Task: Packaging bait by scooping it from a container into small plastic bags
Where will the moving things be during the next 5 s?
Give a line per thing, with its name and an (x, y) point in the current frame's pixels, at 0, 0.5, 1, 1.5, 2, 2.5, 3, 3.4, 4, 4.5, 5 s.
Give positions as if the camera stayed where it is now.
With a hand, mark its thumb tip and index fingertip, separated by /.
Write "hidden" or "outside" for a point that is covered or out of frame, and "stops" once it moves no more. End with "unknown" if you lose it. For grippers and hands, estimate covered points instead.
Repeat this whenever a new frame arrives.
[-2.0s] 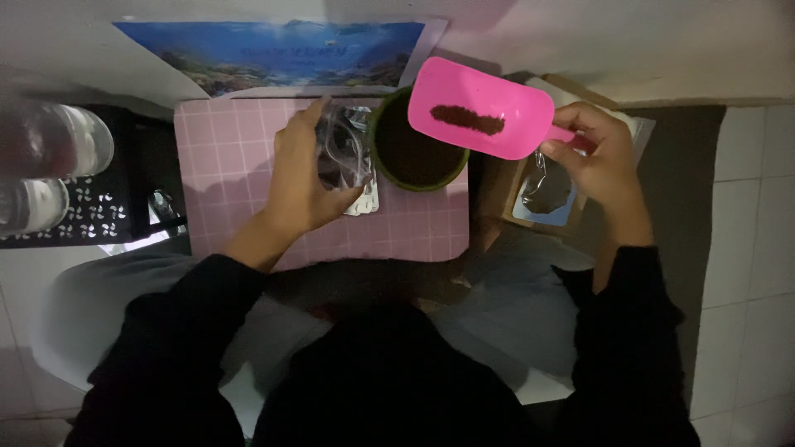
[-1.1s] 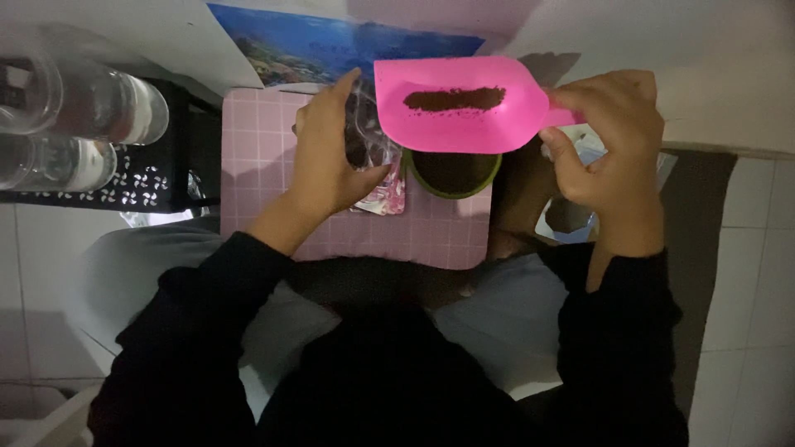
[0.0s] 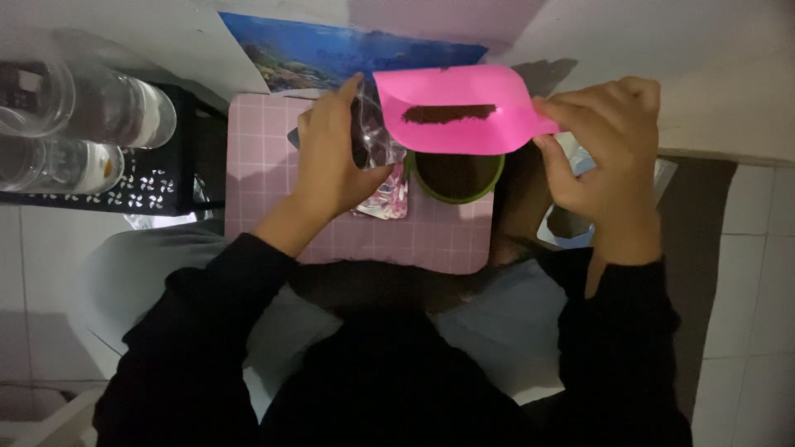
left hand: (396, 165)/(357, 77) (393, 168)/(359, 78) (395, 165)/(355, 75) (398, 161)/(355, 78) (399, 161)/(361, 79) (390, 156)/(377, 86) (392, 164)/(354, 79) stops
right hand: (532, 130)/(534, 112) (528, 128)/(526, 114) (530, 126)/(526, 119) (528, 126)/(523, 121) (530, 122)/(526, 121) (531, 125)/(523, 121) (529, 126)/(523, 122) (530, 124)/(523, 122) (521, 124)/(515, 125) (526, 129)/(515, 132) (535, 136)/(543, 120)

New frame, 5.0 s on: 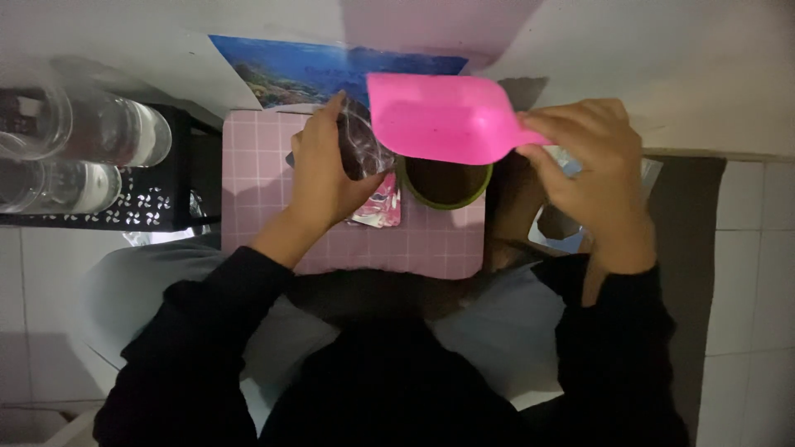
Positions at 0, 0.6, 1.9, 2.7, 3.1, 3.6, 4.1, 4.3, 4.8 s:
pink plastic scoop: (445, 119) (499, 146) (492, 161) (506, 155) (515, 141) (494, 124) (445, 108) stops
small clear zip bag: (363, 142) (372, 152) (377, 156) (378, 158) (381, 157) (377, 149) (356, 136) stops
left hand: (391, 173)/(339, 95) (400, 178)/(353, 105) (398, 182)/(365, 111) (400, 179)/(364, 114) (398, 184)/(365, 114) (392, 181)/(367, 105) (380, 163)/(341, 88) stops
right hand: (513, 142)/(519, 126) (549, 169)/(546, 153) (526, 180)/(533, 165) (545, 185)/(550, 173) (560, 174)/(568, 161) (564, 140)/(570, 130) (521, 112)/(511, 100) stops

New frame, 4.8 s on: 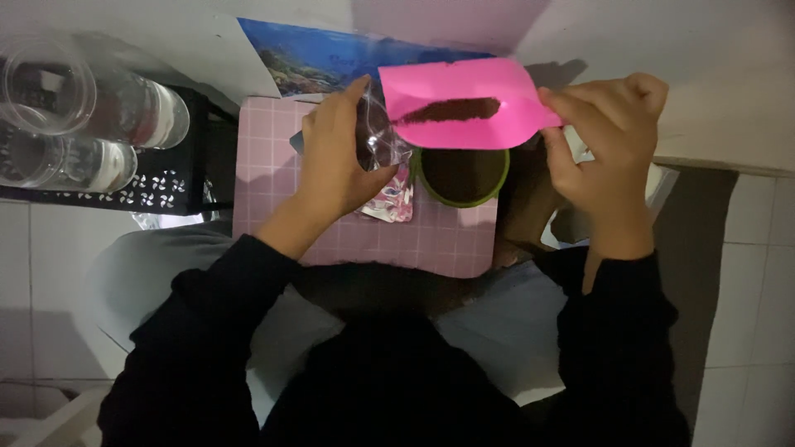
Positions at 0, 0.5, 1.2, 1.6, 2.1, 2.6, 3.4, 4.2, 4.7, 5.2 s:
pink plastic scoop: (465, 106) (461, 109) (458, 114) (462, 112) (457, 114) (454, 118) (456, 119) (457, 119) (459, 119) (486, 125)
small clear zip bag: (378, 130) (378, 132) (380, 136) (380, 136) (380, 137) (381, 138) (383, 139) (386, 141) (387, 141) (393, 142)
left hand: (396, 163)/(363, 81) (397, 171)/(365, 83) (400, 168)/(367, 84) (400, 168)/(369, 85) (401, 168)/(370, 87) (402, 169)/(368, 87) (399, 163)/(371, 89) (405, 160)/(374, 92) (406, 162)/(377, 91) (414, 167)/(387, 88)
right hand: (544, 113)/(539, 99) (549, 118)/(536, 104) (548, 119)/(534, 106) (554, 115)/(536, 107) (551, 120)/(535, 111) (546, 119)/(529, 119) (551, 121)/(531, 124) (550, 125)/(531, 127) (551, 129)/(533, 128) (552, 158)/(564, 131)

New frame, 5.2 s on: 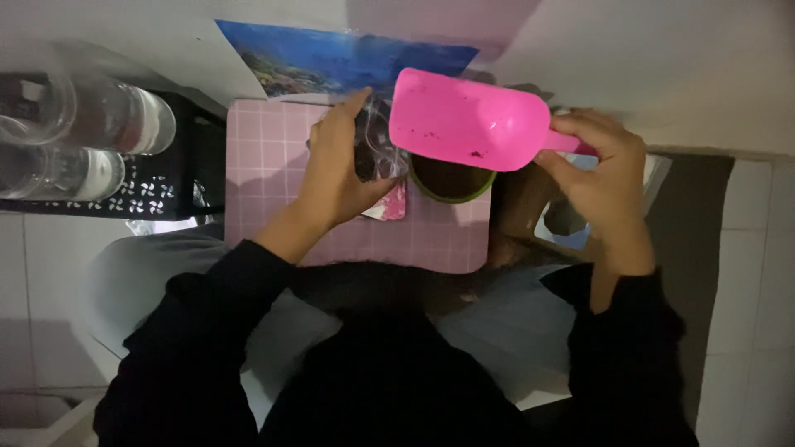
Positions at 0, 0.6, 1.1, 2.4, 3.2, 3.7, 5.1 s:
pink plastic scoop: (472, 120) (516, 154) (493, 156) (519, 142) (502, 119) (460, 107) (452, 105)
small clear zip bag: (378, 142) (399, 153) (399, 150) (396, 152) (396, 145) (370, 133) (368, 133)
left hand: (400, 166)/(369, 87) (413, 180)/(396, 107) (413, 179)/(395, 110) (406, 179)/(390, 120) (411, 172)/(390, 108) (400, 158)/(360, 84) (391, 146)/(380, 102)
right hand: (540, 151)/(551, 124) (559, 177)/(566, 162) (527, 169)/(530, 157) (552, 180)/(569, 160) (569, 151)/(573, 130) (542, 113)/(534, 110) (540, 108)/(527, 99)

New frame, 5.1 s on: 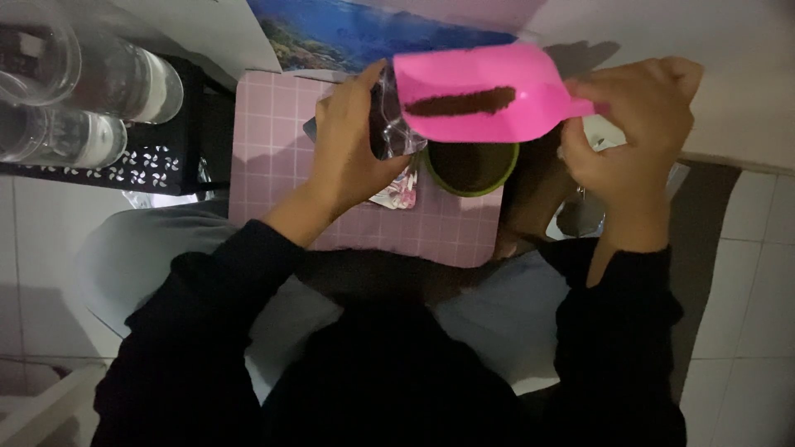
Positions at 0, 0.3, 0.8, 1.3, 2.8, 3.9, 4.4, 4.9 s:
left hand: (416, 134)/(409, 86) (420, 137)/(402, 68) (416, 138)/(398, 69) (419, 136)/(388, 66) (419, 145)/(392, 71) (414, 139)/(385, 65) stops
right hand: (578, 104)/(566, 94) (583, 109)/(568, 95) (580, 113)/(565, 97) (582, 117)/(558, 104) (578, 122)/(559, 111) (585, 119)/(562, 107) (581, 116)/(562, 114) (588, 123)/(577, 109)

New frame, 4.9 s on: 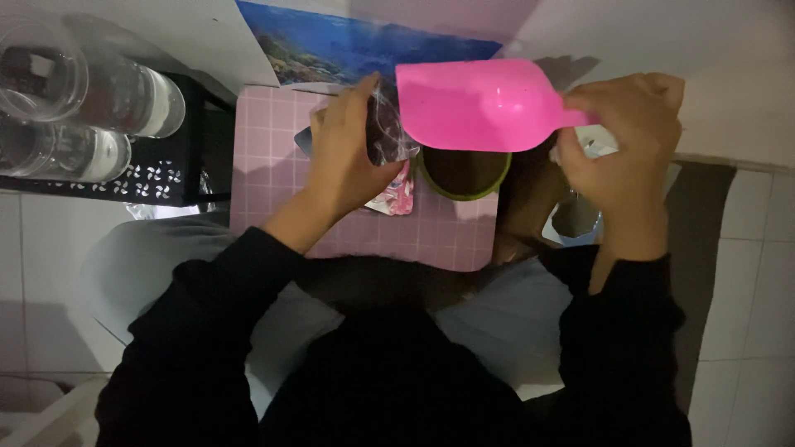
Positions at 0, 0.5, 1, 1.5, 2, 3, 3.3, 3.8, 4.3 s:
pink plastic scoop: (482, 106) (533, 127) (519, 152) (498, 148) (512, 158) (534, 127) (517, 118) (483, 102) (481, 101)
small clear zip bag: (388, 125) (397, 134) (408, 142) (408, 142) (409, 138) (406, 134) (403, 129) (389, 119) (387, 116)
left hand: (408, 155)/(376, 77) (415, 156)/(385, 84) (417, 164)/(399, 97) (421, 165)/(403, 97) (418, 159)/(405, 93) (417, 162)/(403, 96) (412, 154)/(403, 87) (405, 153)/(382, 63) (403, 140)/(379, 63)
right hand: (571, 123)/(559, 110) (598, 157)/(591, 128) (563, 166)/(560, 155) (534, 169)/(532, 155) (546, 185)/(552, 168) (574, 171)/(594, 150) (584, 155)/(592, 131) (566, 114)/(560, 114) (556, 117)/(556, 109)

